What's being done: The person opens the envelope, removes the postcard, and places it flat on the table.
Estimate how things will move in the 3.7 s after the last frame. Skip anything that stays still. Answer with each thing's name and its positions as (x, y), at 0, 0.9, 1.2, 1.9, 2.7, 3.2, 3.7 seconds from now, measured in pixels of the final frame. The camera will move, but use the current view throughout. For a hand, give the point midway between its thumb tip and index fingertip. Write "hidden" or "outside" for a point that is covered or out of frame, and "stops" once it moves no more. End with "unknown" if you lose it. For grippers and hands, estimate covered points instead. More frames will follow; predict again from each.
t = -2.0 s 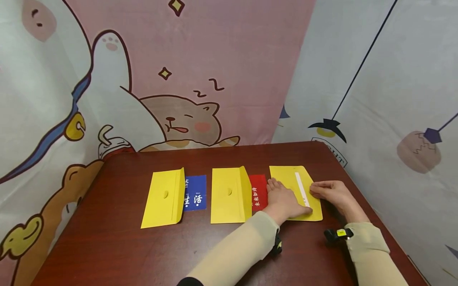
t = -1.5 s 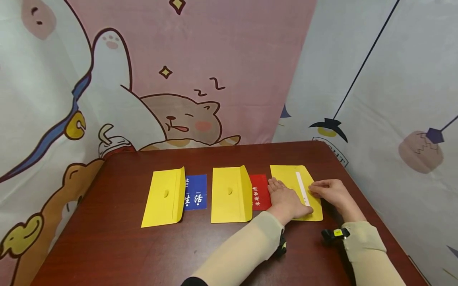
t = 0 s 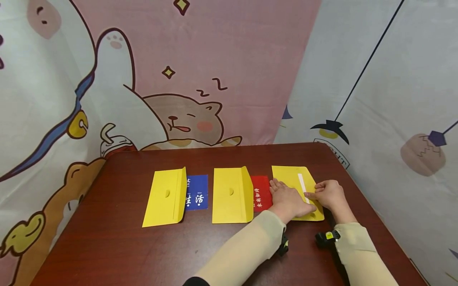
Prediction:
white postcard: (303, 188) (307, 190) (310, 192) (315, 191) (320, 193) (330, 191) (337, 192)
right hand: (317, 192) (323, 192) (325, 192) (329, 190) (338, 192) (349, 193) (356, 195)

